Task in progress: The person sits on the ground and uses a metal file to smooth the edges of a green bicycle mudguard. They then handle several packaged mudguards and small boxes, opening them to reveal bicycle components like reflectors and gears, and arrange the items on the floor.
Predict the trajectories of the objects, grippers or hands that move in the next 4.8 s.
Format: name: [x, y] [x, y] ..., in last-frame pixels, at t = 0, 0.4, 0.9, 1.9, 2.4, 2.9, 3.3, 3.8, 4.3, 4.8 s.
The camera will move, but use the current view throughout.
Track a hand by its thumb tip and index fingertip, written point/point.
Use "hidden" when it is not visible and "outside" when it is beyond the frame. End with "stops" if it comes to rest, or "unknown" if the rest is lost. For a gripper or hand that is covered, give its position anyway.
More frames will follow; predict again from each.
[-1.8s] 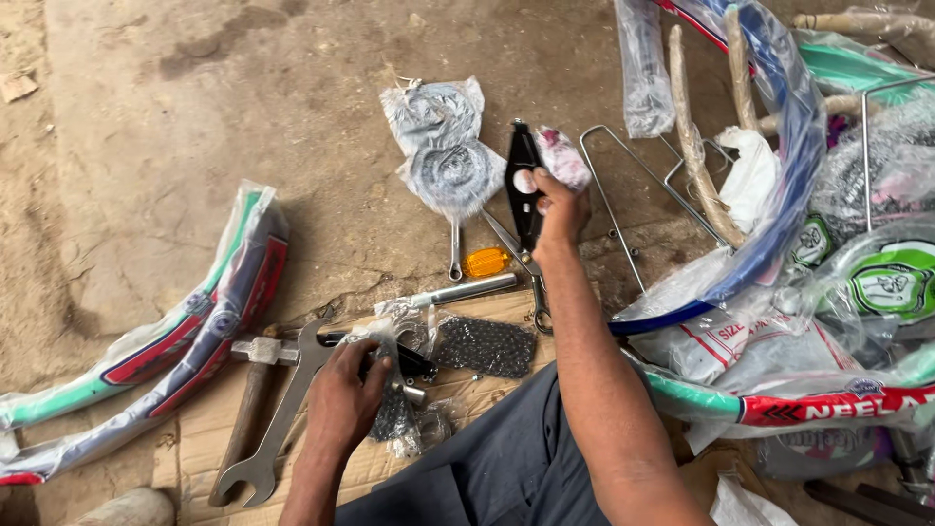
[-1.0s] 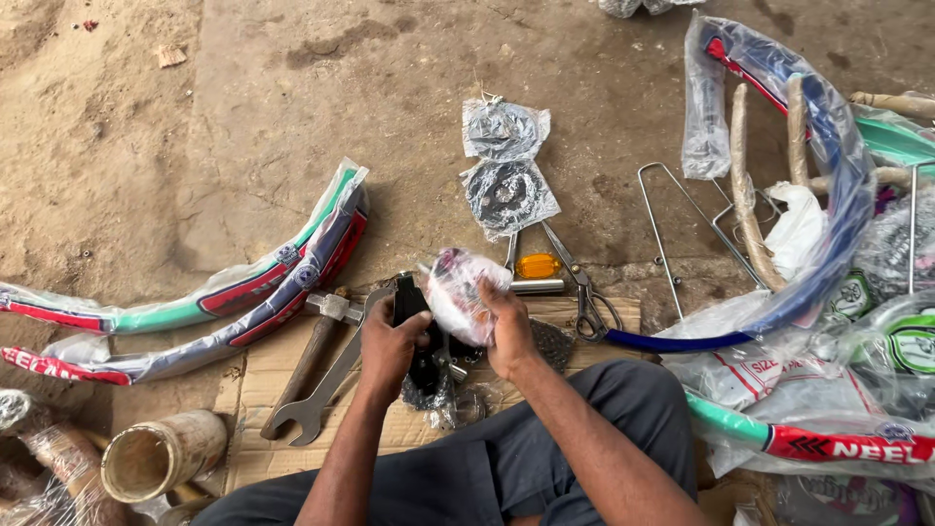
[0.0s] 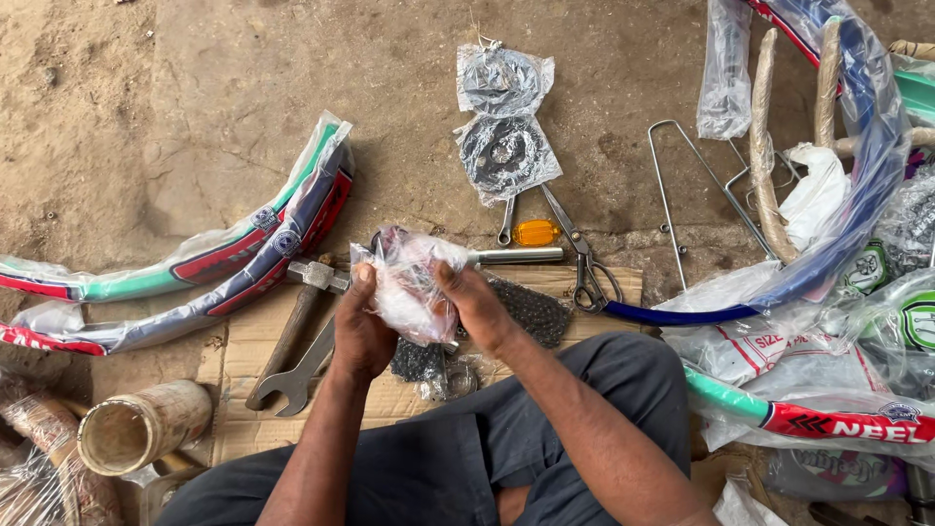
clear plastic bag of reflectors: [413, 283] [398, 284] [379, 275] [438, 320] [434, 331] [434, 331] [435, 323] [435, 325] [430, 327] [425, 331]
orange reflector: [536, 232] [534, 231] [532, 230] [448, 289] [454, 296] [464, 267] [475, 263] [454, 276] [433, 304] [434, 305]
left hand: [369, 271]/[403, 256] [344, 270]/[372, 251] [320, 260]/[347, 244] [426, 277]/[433, 276] [425, 290]/[431, 285] [426, 313]/[414, 294] [414, 327]/[413, 315] [403, 325]/[405, 323] [391, 322]/[395, 318] [392, 312]/[393, 311]
right hand: [454, 257]/[424, 282] [548, 237]/[538, 213] [539, 239]/[539, 224] [457, 297]/[457, 276] [468, 297]/[450, 270] [480, 267]/[474, 250] [490, 265]/[485, 250] [468, 281]/[466, 246] [446, 296]/[437, 291] [448, 309]/[440, 295]

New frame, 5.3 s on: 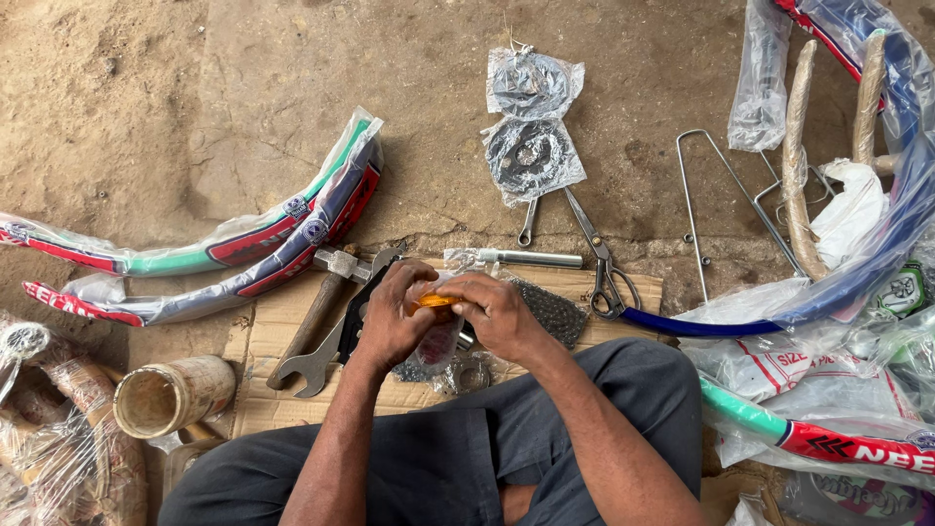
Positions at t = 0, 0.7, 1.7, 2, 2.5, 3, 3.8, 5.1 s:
clear plastic bag of reflectors: [438, 324] [438, 321] [412, 345] [352, 279] [323, 231] [318, 227] [402, 246] [356, 231]
bicycle chain in clear packet: hidden hidden hidden [404, 354] [398, 353] [347, 394] [391, 368] [391, 368]
left hand: [439, 311]/[433, 277] [457, 352]/[428, 275] [415, 363]/[392, 306] [370, 309]/[320, 248] [341, 246]/[279, 217] [339, 242]/[280, 221] [404, 259]/[376, 239] [370, 233]/[333, 219]
right hand: [452, 307]/[441, 293] [458, 307]/[457, 291] [415, 352]/[405, 339] [521, 260]/[521, 245] [428, 318]/[425, 304] [377, 412]/[367, 423] [484, 266]/[482, 253] [516, 340]/[512, 328]

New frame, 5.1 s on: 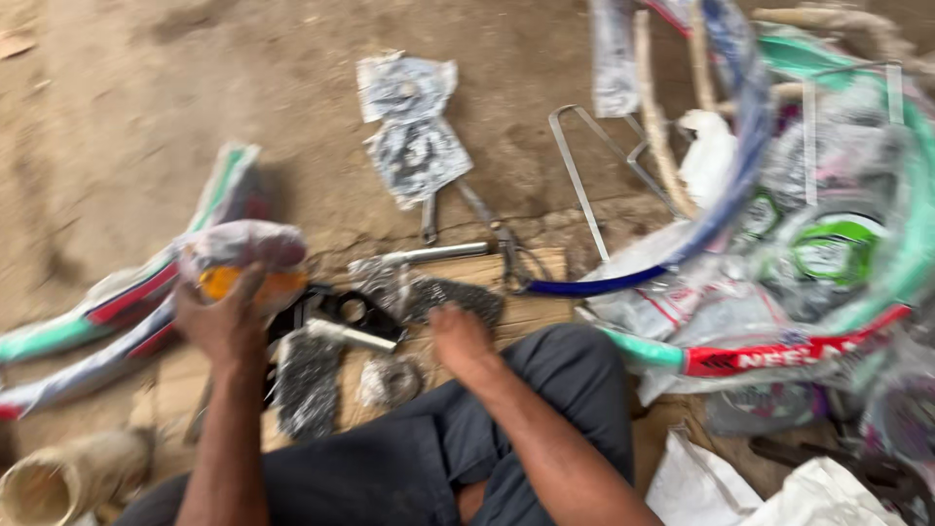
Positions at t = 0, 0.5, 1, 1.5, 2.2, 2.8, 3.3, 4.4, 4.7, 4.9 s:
clear plastic bag of reflectors: [244, 263] [288, 266] [345, 281] [353, 289] [371, 296] [259, 245] [321, 255] [378, 291] stops
left hand: [258, 262]/[217, 256] [303, 272]/[261, 256] [353, 301]/[312, 271] [362, 312]/[324, 267] [381, 338]/[358, 268] [281, 268]/[208, 228] [335, 282]/[273, 232] [378, 324]/[361, 265] [393, 309]/[363, 270] [396, 308]/[364, 274]
right hand: [445, 337]/[439, 326] [423, 336]/[427, 336] [425, 300]/[420, 292] [460, 262]/[462, 254] [395, 299]/[393, 294] [412, 342]/[412, 324] [435, 302]/[427, 290] [430, 331]/[420, 311] [407, 304]/[408, 291] [405, 314]/[410, 293]

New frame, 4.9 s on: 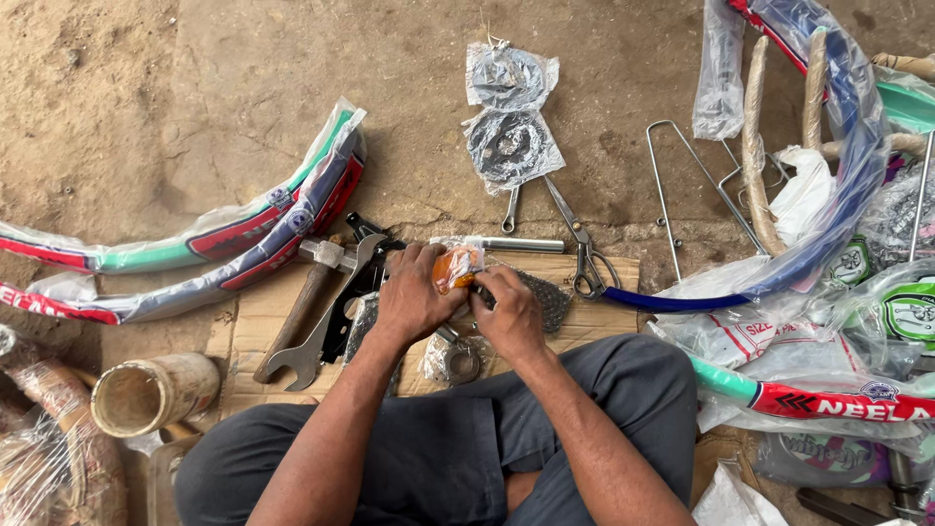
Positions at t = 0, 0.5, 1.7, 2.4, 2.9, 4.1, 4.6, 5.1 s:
clear plastic bag of reflectors: [456, 272] [454, 272] [455, 281] [458, 281] [461, 290] [450, 290] [444, 281] [441, 278]
red reflector with black housing: hidden hidden [464, 301] [475, 296] [514, 256] [560, 273] stops
left hand: [468, 289]/[439, 251] [459, 291]/[437, 262] [452, 315]/[442, 262] [454, 286]/[450, 259] [444, 300]/[447, 256] [439, 312]/[417, 269] [436, 302]/[411, 263] [434, 294]/[405, 260]
right hand: [470, 297]/[478, 278] [466, 317]/[479, 272] [454, 315]/[475, 272] [466, 315]/[483, 270] [507, 275]/[523, 260] [452, 330]/[453, 325] [456, 314]/[457, 297] [461, 325]/[461, 312]

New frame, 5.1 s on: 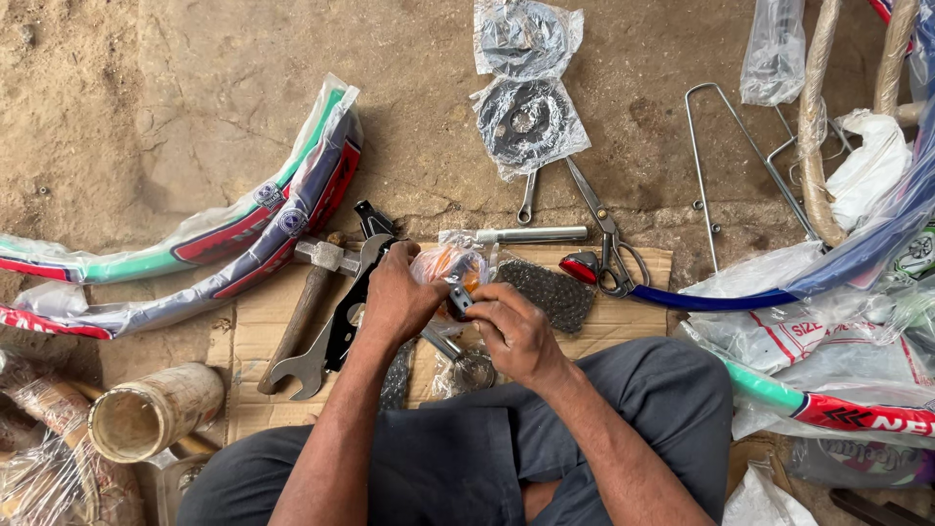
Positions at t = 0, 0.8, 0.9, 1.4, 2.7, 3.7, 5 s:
clear plastic bag of reflectors: [450, 270] [451, 275] [451, 272] [456, 266] [420, 238] [462, 263] outside
red reflector with black housing: [460, 301] [469, 285] [465, 285] [467, 273] [538, 244] hidden hidden
left hand: [442, 289]/[410, 250] [444, 291]/[413, 248] [445, 288]/[414, 247] [447, 279]/[419, 241] [398, 244]/[379, 213] [452, 263]/[431, 225] outside
right hand: [473, 323]/[472, 310] [468, 299]/[476, 270] [476, 295]/[481, 266] [491, 274]/[492, 258] [529, 294]/[532, 291] [484, 319]/[500, 244] outside

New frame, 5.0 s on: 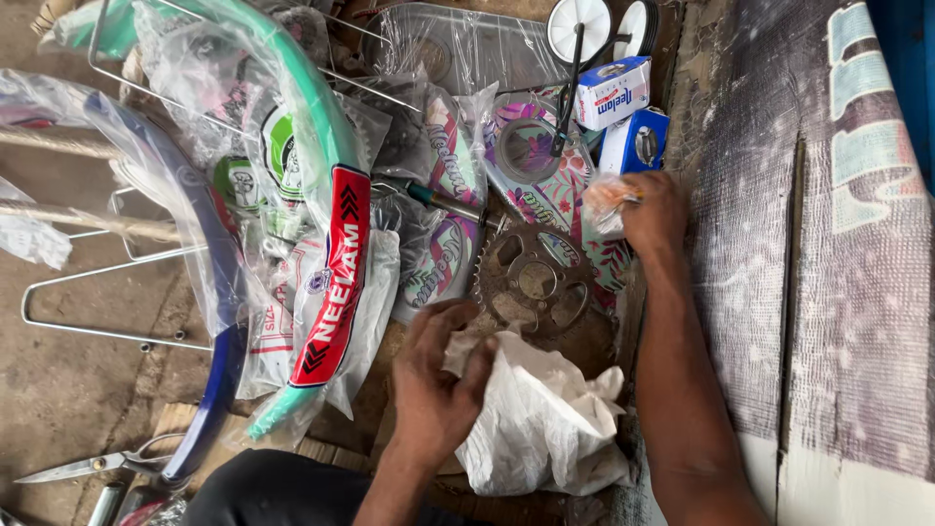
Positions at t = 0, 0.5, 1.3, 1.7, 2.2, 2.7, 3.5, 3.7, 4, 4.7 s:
wrapped green mudguard with red label: [348, 190] [348, 190] [348, 190] [343, 180] [341, 175] [341, 172] [326, 140] [276, 122] [213, 190] [213, 165]
left hand: [489, 340]/[476, 311] [380, 338]/[378, 327] [323, 376]/[317, 372] [331, 371]/[326, 364] [323, 369]/[322, 367] [319, 370]/[319, 368] [287, 393]/[241, 371] [228, 393]/[175, 361] [223, 400]/[211, 385] [256, 364]/[244, 350]
right hand: [630, 202]/[631, 176] [554, 201]/[555, 154] [236, 380]/[223, 366] [253, 300]/[239, 287] [195, 136]/[182, 100] [234, 207]/[223, 180] [328, 192]/[333, 130] [271, 186]/[274, 126] [221, 244]/[216, 197] [277, 216]/[276, 228]

